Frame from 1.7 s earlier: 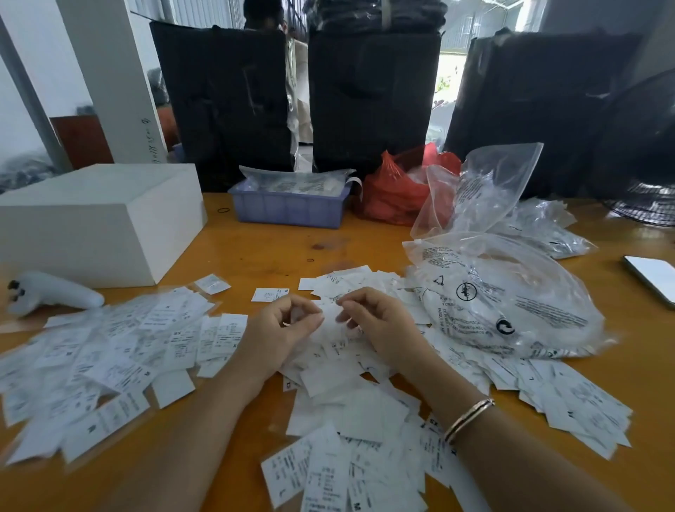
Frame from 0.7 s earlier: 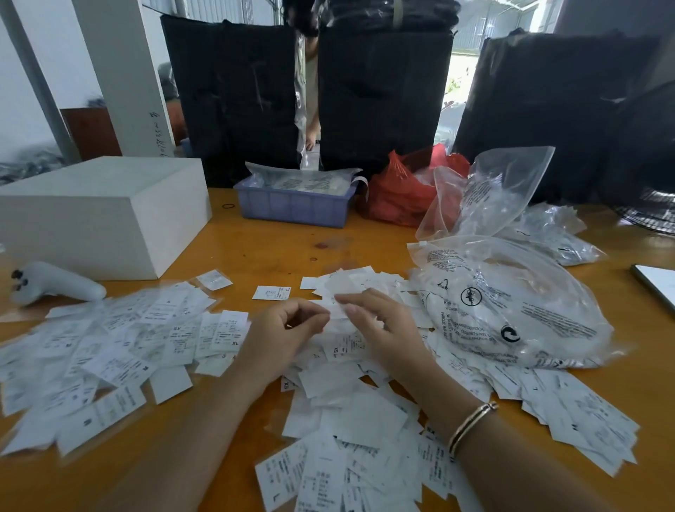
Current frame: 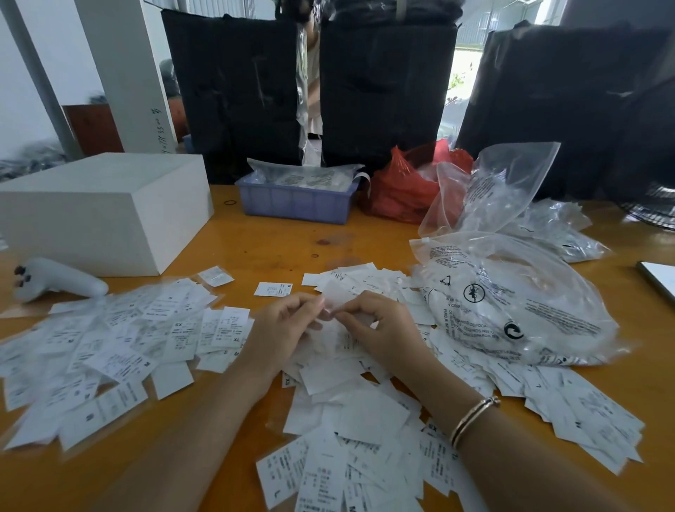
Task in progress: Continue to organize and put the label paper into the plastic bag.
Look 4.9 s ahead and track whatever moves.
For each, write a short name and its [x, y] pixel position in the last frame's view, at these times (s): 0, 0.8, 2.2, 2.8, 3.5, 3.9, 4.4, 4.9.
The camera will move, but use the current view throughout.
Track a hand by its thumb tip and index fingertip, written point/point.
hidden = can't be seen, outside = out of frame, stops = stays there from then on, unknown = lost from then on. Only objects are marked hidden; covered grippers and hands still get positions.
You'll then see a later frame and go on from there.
white printed paper label: [340, 299] [369, 314] [366, 296] [355, 302] [350, 305] [356, 298] [356, 297] [347, 308]
left hand: [320, 295]/[332, 304] [342, 318]/[332, 317] [335, 320]/[340, 314] [336, 315]/[333, 315] [337, 314]/[336, 315] [339, 319]/[339, 307] [336, 316]/[333, 309] [333, 310]/[335, 304]
right hand: [336, 313]/[333, 311] [353, 288]/[341, 278] [358, 294]/[360, 264] [346, 303]/[346, 267] [342, 307]/[339, 274] [350, 297]/[352, 267] [350, 296]/[356, 265] [350, 300]/[349, 273]

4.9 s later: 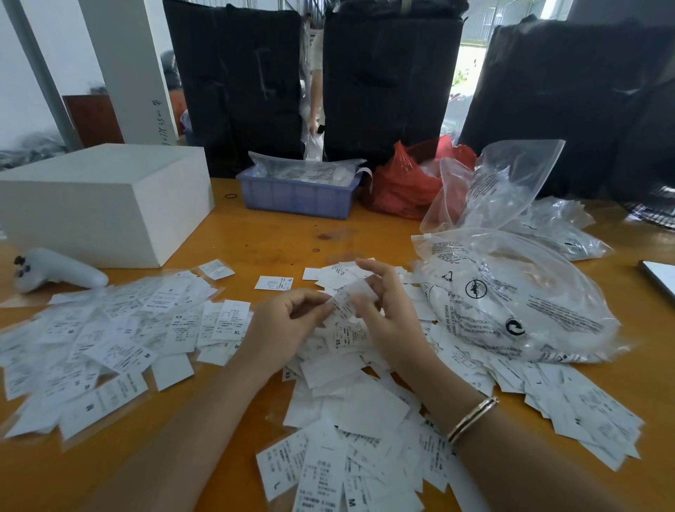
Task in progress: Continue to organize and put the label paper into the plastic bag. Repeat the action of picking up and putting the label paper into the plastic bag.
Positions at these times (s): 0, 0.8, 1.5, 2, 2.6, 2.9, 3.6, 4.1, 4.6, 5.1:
white printed paper label: [349, 302] [276, 310] [210, 318] stops
small clear plastic bag: [325, 317] [276, 310] [210, 318] stops
white printed paper label: hidden hidden hidden hidden hidden [343, 331] [356, 320] [352, 312] [354, 323] [371, 287]
small clear plastic bag: hidden hidden hidden hidden [335, 310] [326, 305] [313, 320] [321, 316] [331, 320] [321, 317]
left hand: [334, 304]/[337, 298] [277, 276]/[277, 269] [336, 324]/[348, 314] [344, 334]/[348, 322] [335, 290]/[332, 272] [321, 298]/[323, 287] [319, 301]/[324, 270] [335, 303]/[331, 285] [343, 300]/[340, 303] [331, 291]/[332, 298]
right hand: [351, 294]/[351, 267] [351, 302]/[333, 274] [485, 234]/[461, 213] [489, 285]/[480, 282] [351, 304]/[341, 299] [353, 308]/[343, 293] [352, 314]/[353, 299] [366, 303]/[345, 299] [340, 311]/[344, 320] [368, 290]/[366, 265]

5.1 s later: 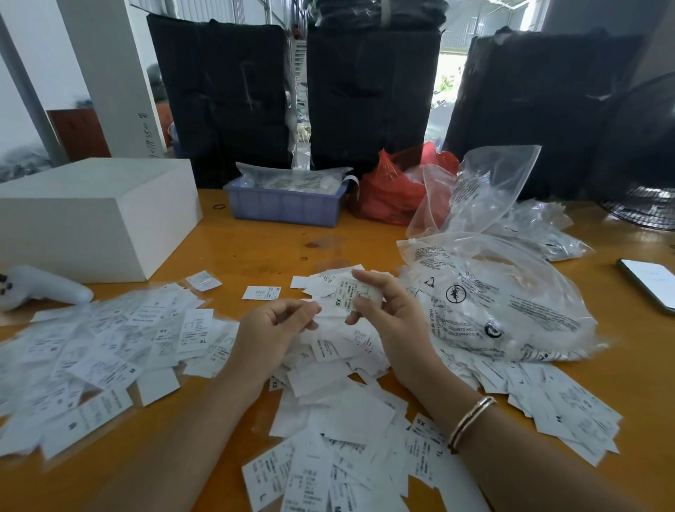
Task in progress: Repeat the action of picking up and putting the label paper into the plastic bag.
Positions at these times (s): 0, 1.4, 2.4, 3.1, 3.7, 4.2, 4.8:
white printed paper label: [354, 295] [356, 292] [355, 294] [335, 318] [307, 320] [240, 311] hidden
small clear plastic bag: [307, 325] [299, 323] [305, 323] [311, 324] [307, 320] [240, 311] hidden
left hand: [316, 299]/[318, 306] [305, 293]/[311, 296] [312, 298]/[318, 303] [325, 315]/[326, 307] [320, 312]/[318, 304] [251, 288]/[248, 281] [300, 320]/[311, 318]
right hand: [352, 297]/[350, 273] [358, 293]/[355, 269] [357, 297]/[352, 274] [332, 320]/[325, 285] [332, 321]/[321, 320] [457, 251]/[441, 233] [475, 273]/[473, 280]

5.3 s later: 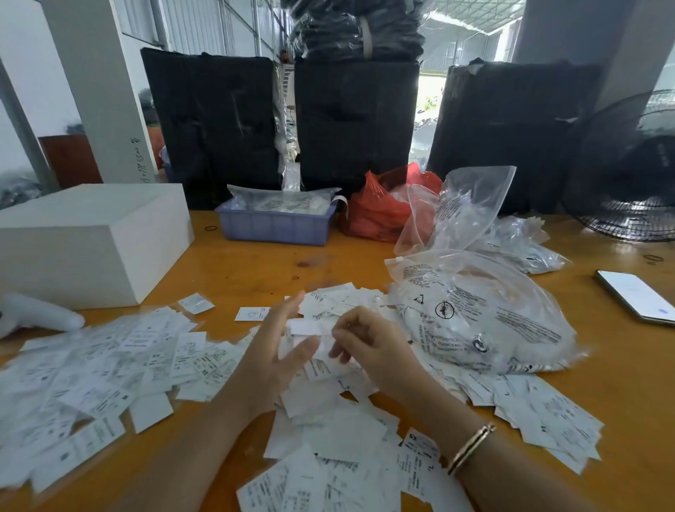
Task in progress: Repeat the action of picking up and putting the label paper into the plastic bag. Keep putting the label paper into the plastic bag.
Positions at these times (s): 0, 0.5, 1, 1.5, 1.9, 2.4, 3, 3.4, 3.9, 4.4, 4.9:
white printed paper label: hidden [328, 351] [357, 325] [343, 325] [345, 330] [356, 314] [337, 335] [331, 344] [326, 347] [300, 343] [251, 324]
small clear plastic bag: [322, 343] [283, 345] [294, 345] [307, 343] [312, 346] [293, 343] [294, 343] [298, 345] [306, 350] [300, 343] [251, 324]
left hand: [322, 336]/[314, 292] [293, 319]/[298, 325] [301, 321]/[305, 322] [305, 324]/[315, 320] [311, 338]/[315, 327] [299, 318]/[303, 322] [297, 316]/[302, 318] [309, 325]/[310, 325] [316, 330]/[316, 328] [328, 341]/[319, 345] [272, 319]/[252, 294]
right hand: [333, 331]/[333, 335] [330, 358]/[326, 338] [359, 313]/[352, 319] [335, 331]/[319, 325] [338, 326]/[331, 333] [348, 321]/[358, 285] [335, 328]/[325, 315] [331, 334]/[319, 320] [324, 339]/[327, 293] [322, 347]/[325, 321] [439, 270]/[422, 260]

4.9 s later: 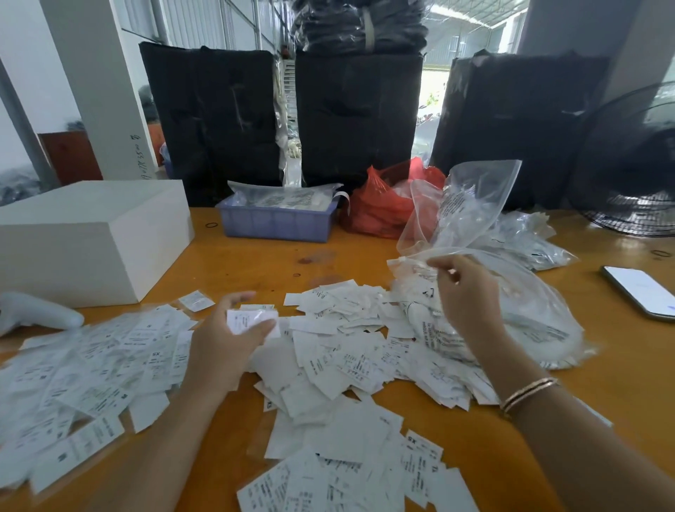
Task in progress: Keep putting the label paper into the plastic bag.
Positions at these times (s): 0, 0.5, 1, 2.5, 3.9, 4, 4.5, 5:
white printed paper label: hidden hidden hidden hidden [342, 315] [343, 316] [350, 312] [329, 333]
small clear plastic bag: hidden hidden hidden [325, 356] [297, 337] [297, 336] [298, 343] [296, 334]
left hand: [273, 317]/[253, 291] [258, 333]/[240, 300] [313, 350]/[325, 341] [339, 351]/[336, 329] [301, 321]/[305, 313] [296, 318]/[302, 313] [307, 335]/[314, 332] [298, 314]/[297, 303]
right hand: [443, 266]/[426, 256] [465, 296]/[463, 309] [466, 296]/[463, 307] [325, 345]/[331, 347] [341, 319]/[353, 277] [344, 320]/[338, 297] [343, 318]/[353, 277] [321, 335]/[324, 304]

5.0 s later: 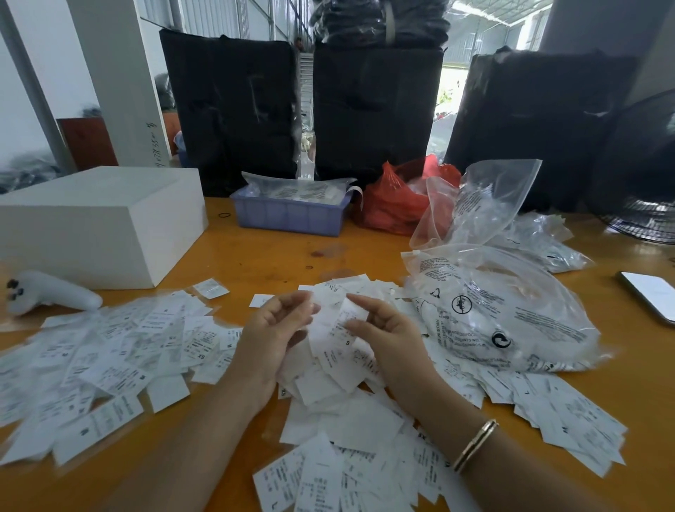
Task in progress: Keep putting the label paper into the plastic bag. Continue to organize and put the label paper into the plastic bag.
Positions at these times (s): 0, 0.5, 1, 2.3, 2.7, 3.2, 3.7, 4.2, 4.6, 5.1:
white printed paper label: [345, 324] [369, 302] [352, 310] [357, 313] [368, 299] [355, 307] [366, 300] [345, 323] [327, 327] [286, 328]
small clear plastic bag: [311, 324] [316, 336] [324, 342] [318, 335] [324, 343] [324, 342] [325, 342] [325, 337] [325, 330] [286, 328]
left hand: [314, 305]/[313, 294] [331, 323]/[326, 323] [345, 339]/[338, 333] [327, 318]/[331, 318] [335, 321]/[341, 321] [337, 321]/[342, 325] [335, 320]/[342, 323] [333, 320]/[335, 322] [332, 319]/[330, 312] [301, 301]/[299, 298]
right hand: [336, 326]/[341, 296] [372, 304]/[380, 292] [357, 305]/[367, 303] [357, 307]/[359, 294] [368, 297]/[371, 289] [355, 303]/[359, 295] [366, 295]/[372, 288] [339, 320]/[342, 309] [341, 318]/[340, 316] [388, 280]/[376, 276]

